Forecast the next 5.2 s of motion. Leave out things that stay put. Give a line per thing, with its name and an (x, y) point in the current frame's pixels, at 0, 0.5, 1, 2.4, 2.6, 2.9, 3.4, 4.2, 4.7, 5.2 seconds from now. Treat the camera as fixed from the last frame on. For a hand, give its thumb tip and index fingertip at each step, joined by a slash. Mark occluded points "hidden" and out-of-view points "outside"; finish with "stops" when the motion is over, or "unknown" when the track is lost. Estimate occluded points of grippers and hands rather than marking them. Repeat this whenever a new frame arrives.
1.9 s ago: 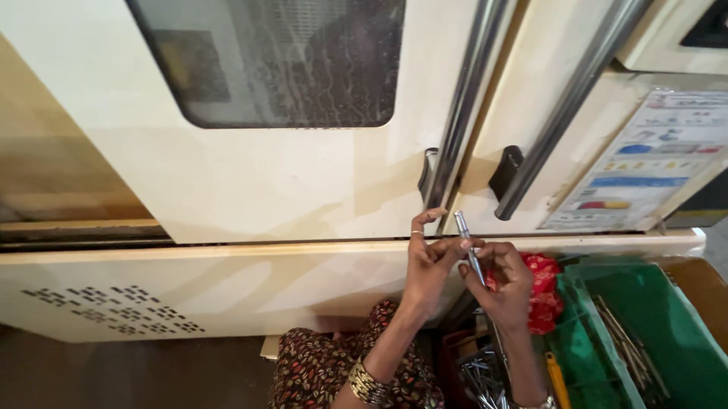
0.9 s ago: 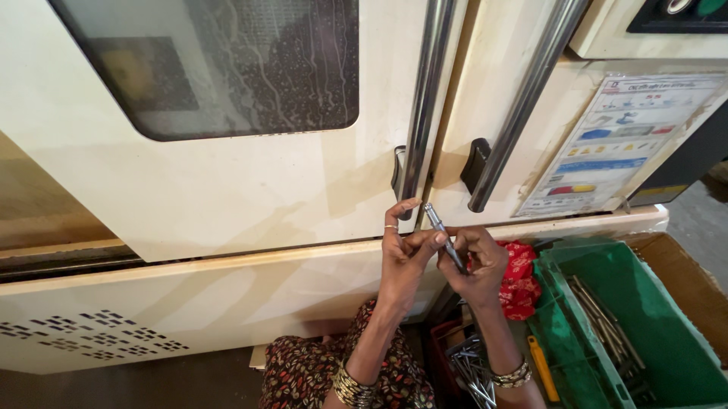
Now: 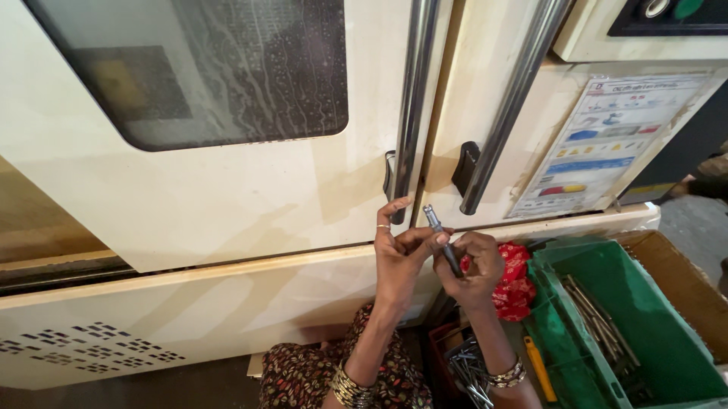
shiny hollow metal rod: (442, 241) (432, 236) (438, 240) (434, 237) (435, 236) (440, 239) (441, 241) (431, 231) (431, 245) (431, 240)
left hand: (441, 235)/(411, 202) (433, 230)/(411, 202) (437, 238)/(421, 207) (430, 229)/(412, 208) (432, 231)/(413, 209) (435, 234)/(414, 209) (435, 235)/(412, 209) (428, 230)/(410, 205) (426, 237)/(414, 210) (427, 237)/(414, 209)
right hand: (440, 250)/(462, 237) (444, 245)/(443, 235) (447, 243)/(440, 237) (428, 256)/(448, 240) (432, 254)/(449, 242) (434, 253)/(467, 248) (438, 256)/(458, 251) (440, 256)/(457, 242) (439, 255)/(439, 245) (431, 268)/(448, 251)

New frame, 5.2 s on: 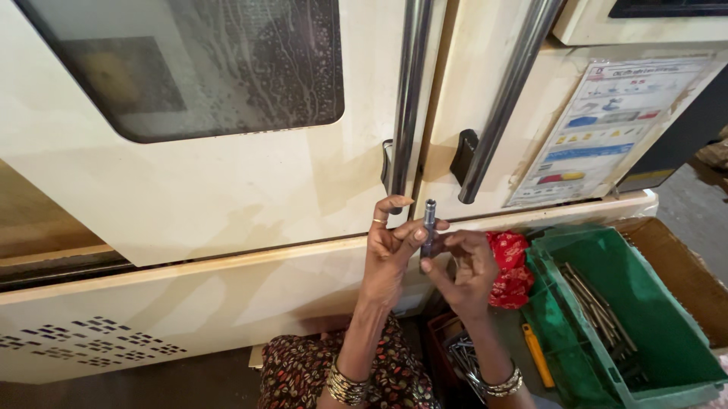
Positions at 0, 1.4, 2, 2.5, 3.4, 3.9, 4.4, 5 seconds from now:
shiny hollow metal rod: (428, 232) (445, 238) (431, 230) (440, 245) (447, 274) (453, 274) (439, 268) (419, 279)
yellow-handled deburring tool: (537, 356) (537, 356) (537, 356) (537, 356) (537, 356) (524, 348) (481, 291) (469, 286)
left hand: (423, 229)/(410, 201) (442, 234)/(423, 211) (430, 227)/(408, 206) (440, 241)/(424, 220) (453, 268)/(439, 243) (453, 273)/(448, 248) (439, 269)/(433, 236) (415, 256)/(418, 233)
right hand: (427, 261)/(445, 243) (437, 253)/(455, 259) (432, 258)/(435, 242) (468, 261)/(474, 241) (475, 295)/(484, 279) (515, 347)/(528, 339) (465, 291)/(472, 267) (457, 290)/(462, 268)

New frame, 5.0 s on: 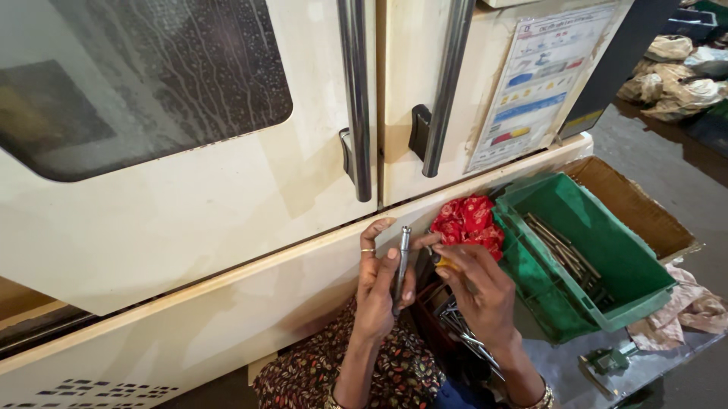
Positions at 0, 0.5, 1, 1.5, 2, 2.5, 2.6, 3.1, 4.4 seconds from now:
shiny hollow metal rod: (402, 268) (405, 263) (407, 264) (402, 259) (409, 253) (411, 253) (412, 255) (410, 258) (432, 264)
yellow-handled deburring tool: (450, 264) (461, 267) (459, 270) (452, 267) (467, 260) (461, 263) (464, 265) (461, 269) (475, 255)
left hand: (392, 246)/(390, 223) (405, 255)/(394, 226) (416, 260)/(395, 242) (412, 256)/(376, 225) (413, 254)/(379, 219) (416, 259)/(383, 222) (418, 261)/(383, 223) (420, 254)/(384, 226) (437, 273)/(409, 235)
right hand: (440, 270)/(439, 247) (428, 269)/(428, 249) (433, 268)/(431, 252) (430, 263)/(429, 247) (437, 257)/(436, 241) (437, 267)/(434, 249) (438, 264)/(435, 245) (435, 265)/(437, 249) (464, 231)/(457, 232)

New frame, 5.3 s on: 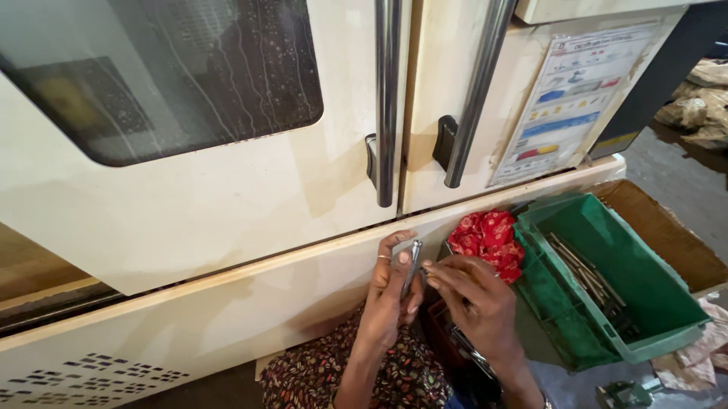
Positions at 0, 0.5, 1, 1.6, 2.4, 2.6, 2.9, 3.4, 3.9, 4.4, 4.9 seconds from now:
shiny hollow metal rod: (411, 269) (407, 261) (400, 258) (402, 254) (398, 249) (413, 273) (403, 253) (404, 259) (404, 258) (424, 254) (443, 247)
yellow-handled deburring tool: (457, 278) (455, 271) (442, 270) (447, 269) (425, 264) (472, 233) (444, 264) (465, 258) (497, 268) (525, 316) (525, 319)
left hand: (402, 250)/(414, 234) (419, 262)/(400, 233) (393, 249)/(392, 229) (411, 255)/(382, 232) (406, 254)/(376, 231) (403, 270)/(382, 242) (399, 260)/(375, 232) (407, 263)/(379, 233) (412, 264)/(389, 233) (422, 256)/(405, 235) (443, 253)/(426, 230)
right hand: (435, 280)/(430, 260) (432, 269)/(433, 253) (423, 270)/(420, 250) (431, 267)/(425, 251) (420, 262)/(418, 243) (456, 231)/(461, 216) (436, 262)/(439, 247) (445, 249)/(447, 227) (458, 256)/(462, 237) (501, 302)/(508, 293) (456, 277)/(462, 246)

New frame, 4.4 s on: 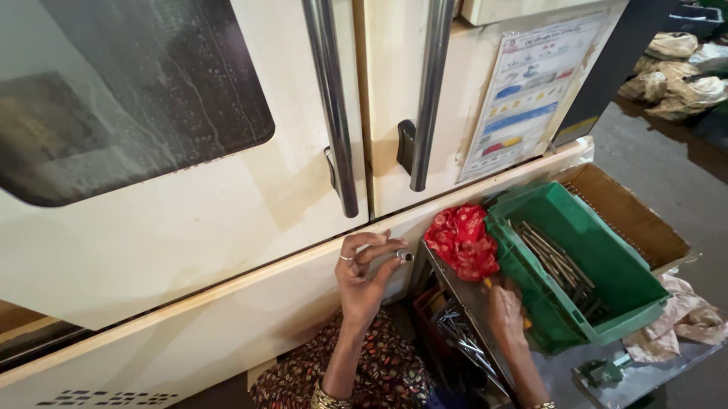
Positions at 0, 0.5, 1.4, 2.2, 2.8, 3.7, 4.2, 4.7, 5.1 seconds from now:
shiny hollow metal rod: (400, 257) (418, 249) (432, 242) (344, 259) (367, 233) (399, 218) (403, 241) (462, 234) (529, 238)
left hand: (399, 259)/(379, 240) (419, 254)/(399, 233) (347, 254)/(321, 239) (352, 256)/(309, 244) (363, 237)/(335, 211) (396, 225)/(369, 204) (391, 223)/(368, 197) (359, 209)/(336, 204) (334, 129)/(292, 117)
right hand: (485, 291)/(491, 281) (435, 275)/(439, 243) (438, 257)/(432, 256) (348, 263)/(336, 241) (374, 235)/(359, 214) (408, 232)/(399, 211) (408, 246)/(391, 239) (454, 242)/(444, 235) (531, 243)/(517, 231)

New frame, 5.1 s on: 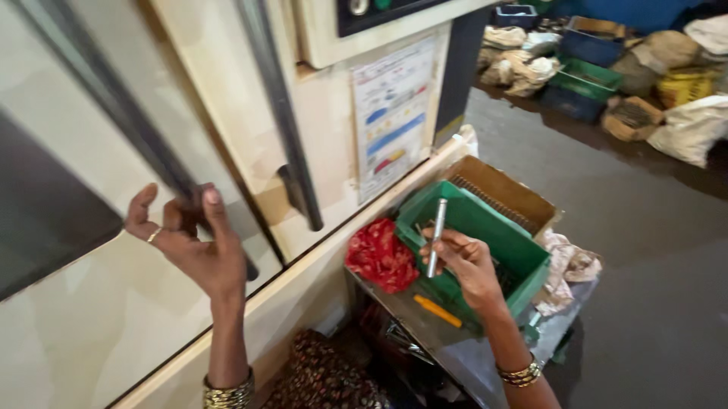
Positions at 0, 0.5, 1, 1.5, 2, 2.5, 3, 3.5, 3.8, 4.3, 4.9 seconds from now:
shiny hollow metal rod: (436, 237) (491, 205) (516, 211) hidden hidden hidden hidden hidden hidden hidden hidden
cream sliding machine door with window: (85, 256) (85, 256) (85, 256) (85, 256) (85, 256) (85, 256) (85, 256) (85, 256) (85, 256) (210, 234) (121, 240)
left hand: (206, 193)/(154, 192) (208, 202)/(160, 201) (212, 230)/(213, 248) (189, 236)/(204, 243) (200, 241)/(213, 251) (214, 214)/(171, 214) (210, 223)/(162, 218) (216, 210)/(176, 218) (225, 203)/(189, 203) (245, 195)/(248, 202) (208, 208)/(169, 205)
right hand: (438, 242)/(425, 232) (489, 211)/(486, 206) (508, 217)/(521, 208) (523, 233)/(528, 224) (532, 228)/(535, 219) (521, 237)/(525, 228) (463, 175)/(476, 166) (451, 180)/(454, 179) (453, 169)/(464, 161) (371, 287)/(381, 257) (373, 266)/(384, 268)

